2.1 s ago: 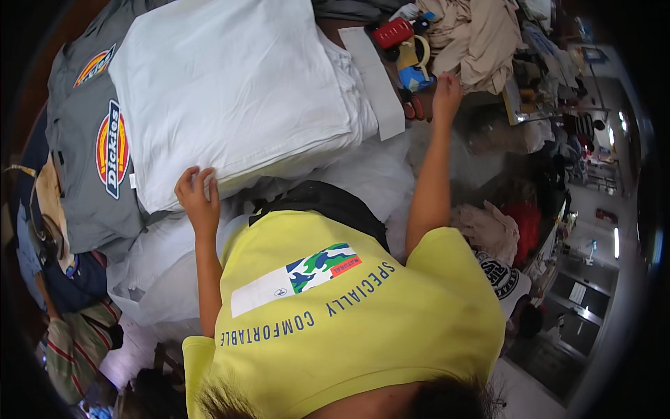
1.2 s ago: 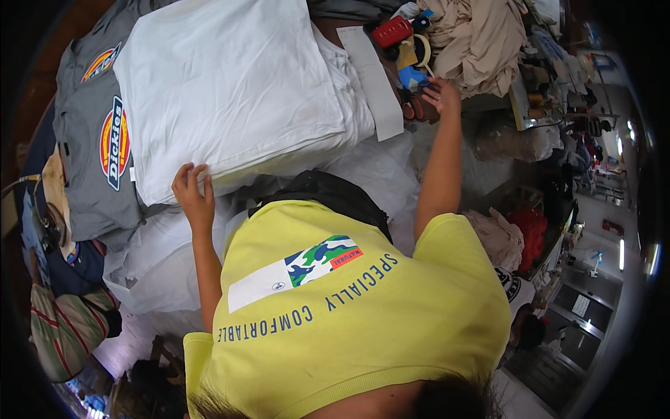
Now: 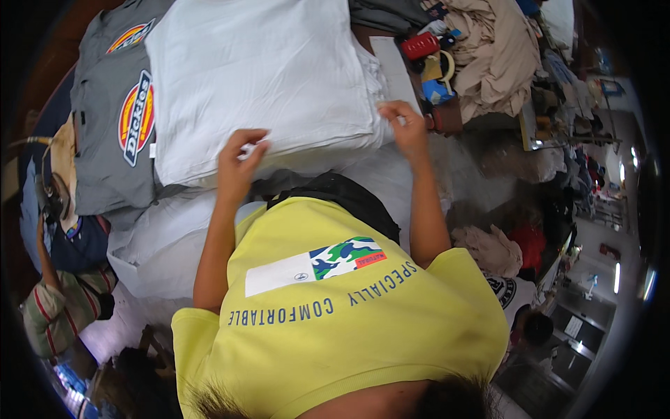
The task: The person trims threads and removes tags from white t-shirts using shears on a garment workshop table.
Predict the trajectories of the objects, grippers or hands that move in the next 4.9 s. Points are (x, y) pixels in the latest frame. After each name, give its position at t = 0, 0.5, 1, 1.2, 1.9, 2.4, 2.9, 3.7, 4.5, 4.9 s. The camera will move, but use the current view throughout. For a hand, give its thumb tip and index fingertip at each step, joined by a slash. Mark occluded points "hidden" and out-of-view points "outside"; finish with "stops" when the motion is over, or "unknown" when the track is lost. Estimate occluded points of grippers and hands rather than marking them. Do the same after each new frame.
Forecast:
small piece of masking tape: hidden (293, 146) (278, 154) (269, 141) (283, 127) (269, 138) (270, 137) hidden hidden hidden
left hand: (266, 144)/(263, 134) (286, 147)/(283, 149) (270, 159)/(270, 158) (246, 153)/(240, 146) (227, 161)/(221, 154) (229, 160)/(222, 151) (259, 161)/(259, 139) (224, 132)/(221, 134) (173, 144)/(172, 143) (166, 151)/(162, 149)
right hand: (383, 110)/(382, 106) (296, 160)/(291, 140) (284, 155)/(288, 152) (272, 138)/(277, 136) (290, 125)/(292, 125) (275, 138)/(279, 133) (283, 139)/(291, 132) (313, 116)/(319, 116) (363, 110)/(368, 107) (363, 109)/(368, 106)

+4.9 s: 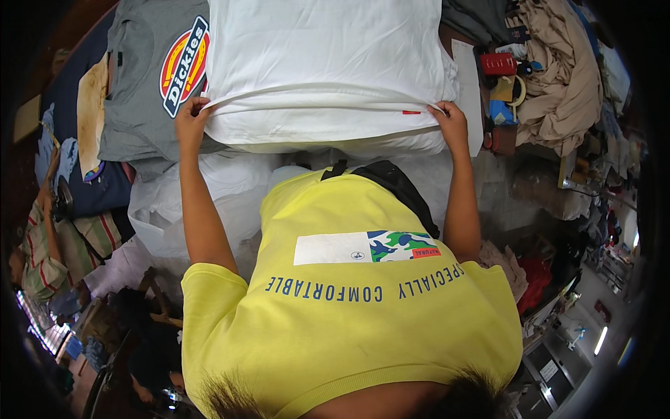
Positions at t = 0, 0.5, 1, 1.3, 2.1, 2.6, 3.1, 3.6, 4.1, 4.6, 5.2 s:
white sleeveless t-shirt: (322, 47) (326, 55) (327, 54) (327, 58) (358, 122) (335, 64) (327, 60) (326, 60) (333, 60) (339, 60) (338, 61)
left hand: (211, 105)/(207, 102) (195, 127)/(194, 123) (196, 120)/(193, 120) (196, 122)/(193, 121) (123, 236)/(121, 209) (214, 92)/(213, 94) (201, 80)/(203, 91) (190, 90)/(194, 93) (278, 82)/(282, 67) (316, 94)/(310, 64) (238, 87)/(209, 74)
right hand: (429, 109)/(434, 107) (430, 126)/(432, 114) (426, 115)/(430, 118) (423, 121)/(431, 119) (553, 179)/(551, 163) (450, 76)/(451, 70) (449, 76)/(451, 72) (451, 78)/(454, 74) (443, 73)/(447, 63) (421, 99)/(432, 80) (440, 98)/(450, 88)

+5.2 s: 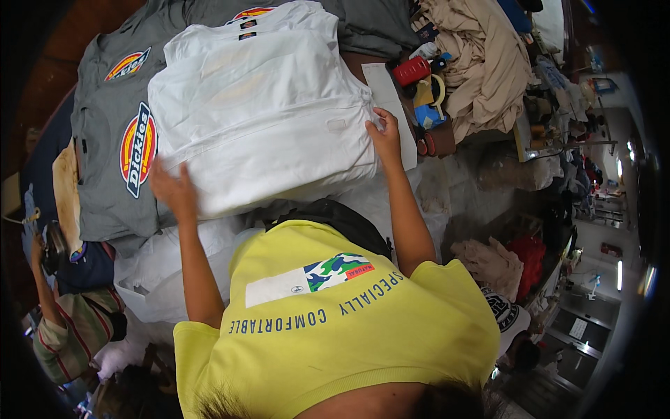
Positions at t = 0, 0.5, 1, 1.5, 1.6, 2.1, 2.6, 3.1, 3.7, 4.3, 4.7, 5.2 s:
white sleeveless t-shirt: (262, 120) (261, 114) (252, 85) (225, 90) (225, 90) (224, 92) (225, 94) (230, 92) (228, 94) (225, 94) stops
black-handled shears: (423, 142) (423, 142) (423, 142) (423, 142) (424, 143) (431, 143) (359, 154) (335, 174) (328, 170) (318, 164) (315, 160) (320, 162)
left hand: (183, 163)/(157, 156) (173, 168)/(170, 161) (304, 179)/(303, 168) (259, 176)/(258, 175) (262, 170)/(266, 174) (277, 161)/(270, 173) (290, 162)/(288, 170) (303, 161)/(292, 147) (303, 162)/(289, 145) (298, 162)/(282, 137) (289, 155)/(256, 131) (282, 148)/(254, 125)
right hand: (363, 124)/(371, 112) (364, 101)/(373, 93) unknown

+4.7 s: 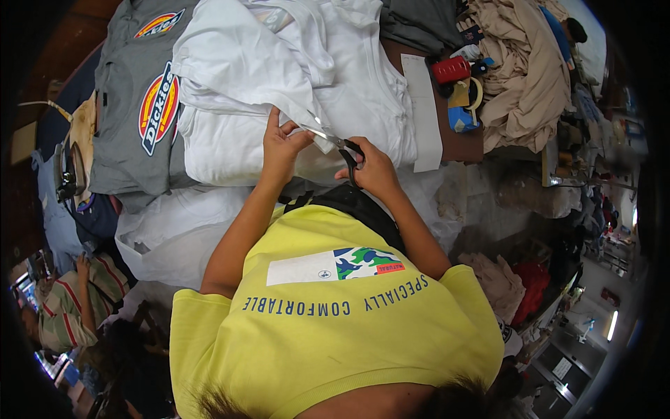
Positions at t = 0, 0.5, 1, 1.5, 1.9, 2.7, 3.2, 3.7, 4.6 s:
white sleeveless t-shirt: (251, 61) (253, 60) (252, 57) (248, 55) (249, 53) (244, 51) (243, 49) (244, 48) (240, 40)
black-handled shears: (338, 142) (343, 145) (338, 136) (326, 123) (320, 117) (311, 111) (300, 105) (300, 102) (279, 92)
left hand: (312, 133)/(282, 104) (306, 124)/(281, 97) (305, 121)/(276, 98) (302, 117)/(274, 91) (293, 114)/(262, 93) (284, 106)/(262, 84) (274, 105)/(254, 82) (267, 100)/(248, 80) (258, 94)/(239, 73)
right hand: (335, 176)/(351, 145) (338, 175)/(352, 147) (334, 166)/(348, 137) (325, 157)/(339, 126) (318, 153)/(333, 119) (312, 147)/(326, 114) (303, 142)/(317, 106) (302, 141)/(316, 105) (286, 129)/(301, 95)

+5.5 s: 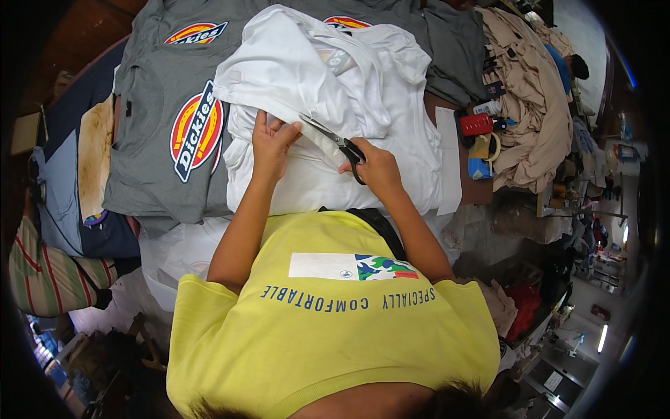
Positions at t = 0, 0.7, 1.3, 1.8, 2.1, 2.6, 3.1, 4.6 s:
black-handled shears: (341, 142) (330, 135) (318, 126) (314, 123) (305, 117) (308, 121) (290, 110) (292, 110)
left hand: (300, 125)/(278, 100) (290, 121)/(267, 95) (278, 116)/(252, 92) (275, 112)/(248, 89) (272, 112)/(243, 87) (263, 108)/(239, 87) (261, 109)/(233, 85) (251, 102)/(226, 82)
right hand: (338, 170)/(352, 142) (331, 161)/(342, 135) (318, 158)/(331, 127) (317, 152)/(328, 128) (305, 154)/(319, 116) (309, 148)/(319, 123) (293, 146)/(304, 111) (296, 137)/(306, 111)

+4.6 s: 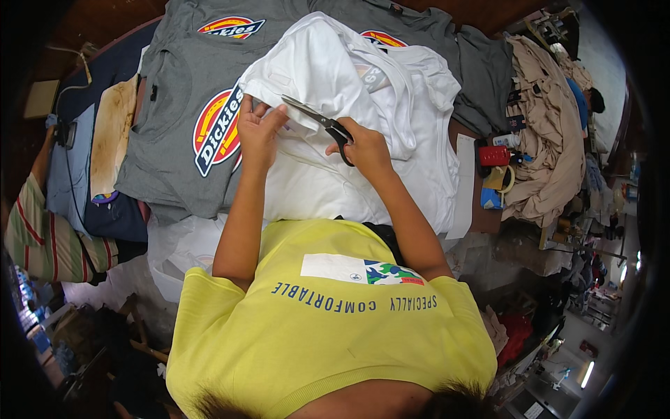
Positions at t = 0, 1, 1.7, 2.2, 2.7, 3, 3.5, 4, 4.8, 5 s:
black-handled shears: (325, 122) (316, 111) (320, 111) (318, 106) (321, 109) (317, 107) (320, 108) (305, 98) (303, 94) (309, 96)
left hand: (286, 108)/(260, 83) (291, 111)/(262, 83) (280, 101)/(255, 81) (283, 105)/(252, 77) (285, 101)/(256, 76) (278, 98)/(248, 81) (274, 95)/(256, 77) (278, 95)/(259, 76) (277, 91)/(261, 75) (282, 90)/(265, 72)
right hand: (325, 149)/(338, 124) (314, 147)/(330, 108) (323, 135)/(332, 113) (316, 144)/(328, 103) (322, 136)/(331, 110) (317, 139)/(330, 106) (317, 140)/(332, 111) (301, 138)/(317, 98) (298, 132)/(318, 94) (304, 131)/(324, 100)

